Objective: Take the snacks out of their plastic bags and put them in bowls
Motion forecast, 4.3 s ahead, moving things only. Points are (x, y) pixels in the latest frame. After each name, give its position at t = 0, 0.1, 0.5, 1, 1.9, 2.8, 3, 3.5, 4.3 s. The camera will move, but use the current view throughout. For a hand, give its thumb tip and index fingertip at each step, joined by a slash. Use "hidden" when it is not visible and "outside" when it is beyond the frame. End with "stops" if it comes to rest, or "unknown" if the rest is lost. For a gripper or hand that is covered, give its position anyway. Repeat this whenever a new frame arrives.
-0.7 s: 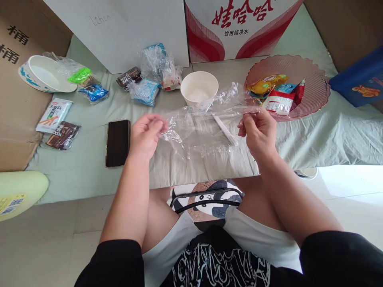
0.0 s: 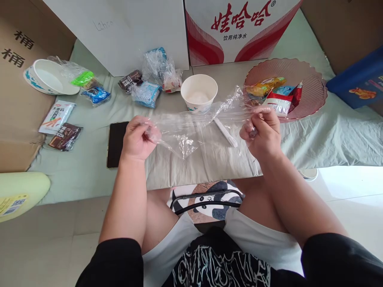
clear plastic wrap: (200, 126) (200, 132) (199, 120) (205, 118) (203, 128) (200, 139) (205, 141) (212, 189) (211, 134)
left hand: (153, 119)/(145, 127) (150, 118)/(142, 130) (152, 114)/(148, 125) (163, 124)/(152, 123) (167, 125)/(159, 126) (150, 117)/(150, 126) (164, 120)/(159, 128) (195, 142)/(186, 145) (200, 132)/(200, 135)
right hand: (251, 113)/(249, 115) (249, 116)/(250, 121) (241, 119)/(239, 127) (280, 108)/(243, 127) (240, 126)/(246, 126) (244, 116)/(244, 117) (252, 126)/(248, 118) (201, 162)/(197, 142) (214, 130)/(218, 135)

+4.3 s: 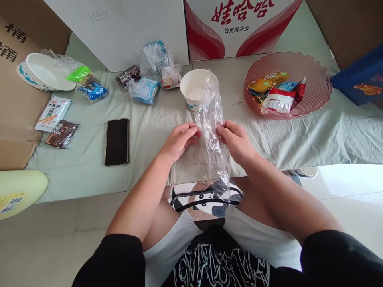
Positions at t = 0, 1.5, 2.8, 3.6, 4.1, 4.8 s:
clear plastic wrap: (211, 132) (195, 130) (202, 134) (201, 133) (202, 128) (203, 137)
left hand: (200, 129)/(199, 132) (190, 132)/(198, 125) (190, 130)/(187, 134) (186, 136)/(183, 130) (186, 131)/(180, 122) (204, 128)/(202, 139)
right hand: (214, 127)/(218, 133) (207, 132)/(212, 116) (216, 122)/(222, 112) (213, 128)/(214, 125) (211, 130)/(217, 117) (203, 134)/(211, 128)

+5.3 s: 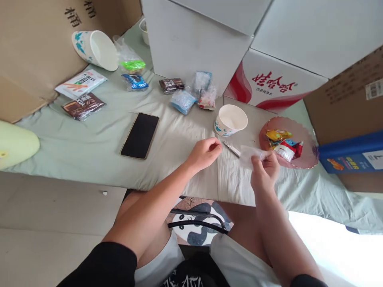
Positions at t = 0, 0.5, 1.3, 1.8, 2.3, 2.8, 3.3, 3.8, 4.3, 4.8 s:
clear plastic wrap: (251, 156) hidden hidden hidden (234, 119) stops
clear plastic wrap: (208, 96) (208, 96) (207, 97) (241, 130) (230, 158) (221, 141) (214, 138) (201, 122) (222, 153) (230, 145)
red and white snack packets: (207, 101) (207, 101) (206, 100) (235, 129) (229, 155) (223, 141) (216, 138) (204, 121) (225, 153) (228, 145)
white utility knife: (234, 150) (234, 150) (234, 150) (237, 151) (240, 152) (243, 153) (240, 152) (236, 153) (250, 152) (255, 156)
left hand: (222, 148)/(218, 153) (217, 145)/(214, 150) (217, 142)/(216, 147) (238, 151)/(230, 126) (234, 161)/(227, 140) (229, 153)/(216, 129) (222, 149)/(208, 128) (211, 133)/(194, 113) (223, 152)/(215, 136) (195, 139)/(195, 132)
right hand: (253, 153)/(260, 161) (222, 124)/(221, 125) (204, 105)/(207, 96) (228, 140)/(238, 120) (238, 164)/(241, 149) (243, 156)/(241, 150) (242, 158)/(235, 163) (238, 160)/(233, 165) (243, 163)/(242, 148) (262, 162)/(260, 156)

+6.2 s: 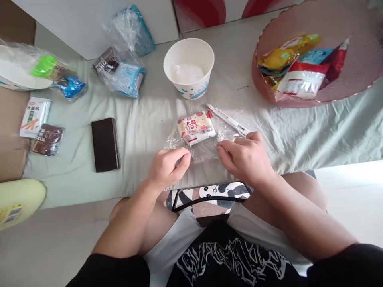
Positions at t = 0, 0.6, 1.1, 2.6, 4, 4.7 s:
clear plastic wrap: (200, 142) (199, 151) (199, 151) (193, 145) (192, 139) (194, 132)
red and white snack packets: (197, 128) (194, 132) (192, 136) (347, 14) (276, 67) (276, 67)
left hand: (184, 155)/(186, 166) (190, 136)/(188, 122) unknown
right hand: (221, 146)/(222, 154) (212, 140)/(199, 126) (206, 142)/(194, 126) (311, 50)/outside (225, 108)/(235, 111) (241, 110)/(237, 118)

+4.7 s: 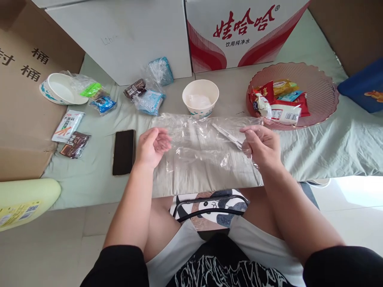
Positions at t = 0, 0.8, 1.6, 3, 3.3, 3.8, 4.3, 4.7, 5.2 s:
clear plastic wrap: (203, 142) (198, 147) (205, 155) (206, 140) (208, 137) (214, 150) (209, 148) (224, 172) (203, 149)
left hand: (165, 128)/(165, 129) (150, 125)/(153, 124) (144, 166)/(172, 128) (179, 152)/(177, 143) (175, 147)/(175, 138) (155, 142)/(150, 146) (166, 130)/(165, 133) (175, 148)/(175, 130) (199, 150)/(201, 140)
right hand: (240, 127)/(237, 133) (232, 130)/(233, 135) (235, 129)/(235, 134) (234, 126)/(234, 132) (237, 127)/(236, 131) (268, 133)/(263, 133) (254, 125)/(246, 136) (252, 126)/(231, 138) (211, 152)/(214, 150)

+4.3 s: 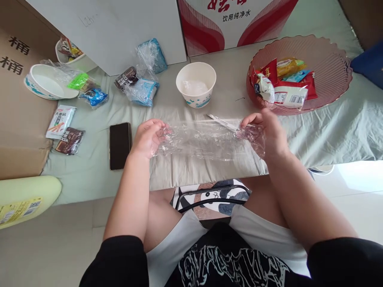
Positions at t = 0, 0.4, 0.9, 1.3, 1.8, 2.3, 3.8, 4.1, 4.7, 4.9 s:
clear plastic wrap: (206, 140) (223, 164) (200, 141) (200, 143) (203, 147) (203, 147) (188, 126) (162, 94) (190, 87) (198, 86)
left hand: (159, 122)/(160, 126) (170, 141)/(170, 122) (195, 142)/(198, 131) (195, 142)/(201, 131) (191, 139)/(188, 142) (197, 145)/(188, 120) (187, 118)/(172, 108) (161, 85)/(129, 62) (209, 98)/(214, 93) (191, 59)/(196, 58)
right hand: (254, 112)/(245, 124) (251, 112)/(228, 127) (208, 143)/(212, 141) (217, 142)/(212, 137) (225, 132)/(221, 132) (211, 137)/(214, 134) (210, 124)/(208, 124) (211, 119)/(210, 127) (216, 117)/(216, 126) (215, 118)/(216, 126)

